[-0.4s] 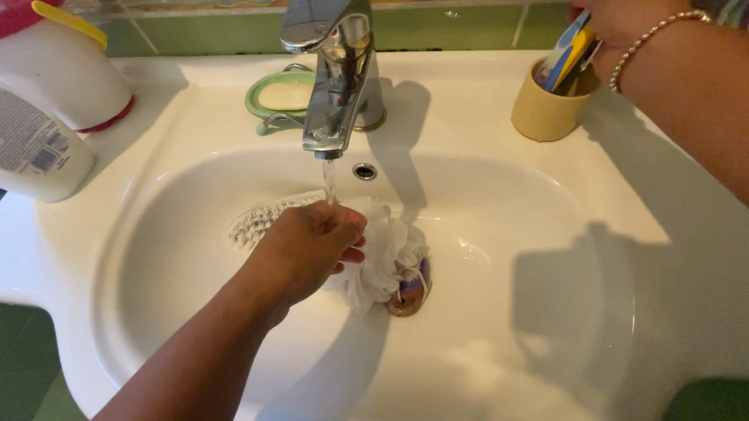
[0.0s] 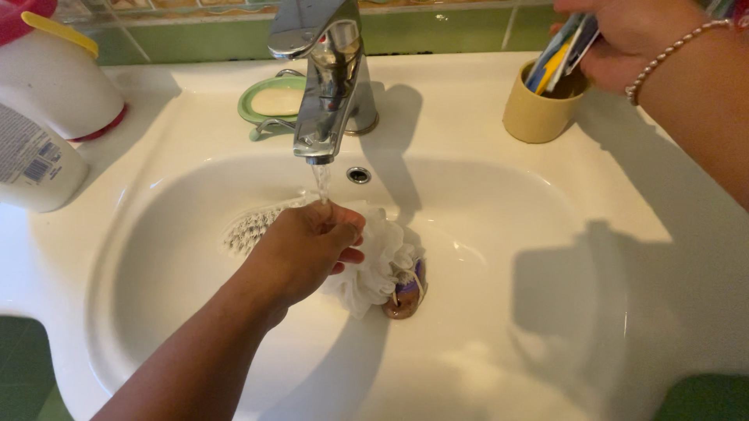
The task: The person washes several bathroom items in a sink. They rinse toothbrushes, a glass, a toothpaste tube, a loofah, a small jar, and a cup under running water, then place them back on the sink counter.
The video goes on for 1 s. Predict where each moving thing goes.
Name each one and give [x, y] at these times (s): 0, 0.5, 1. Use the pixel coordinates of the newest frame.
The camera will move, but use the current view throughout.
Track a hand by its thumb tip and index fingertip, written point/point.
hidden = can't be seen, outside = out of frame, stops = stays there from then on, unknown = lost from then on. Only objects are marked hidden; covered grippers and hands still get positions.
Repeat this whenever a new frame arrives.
bunch of toothbrushes and toothpaste tubes: [562, 54] [581, 53] [575, 49]
right hand: outside [525, 110]/[555, 75] [547, 118]/[571, 60]

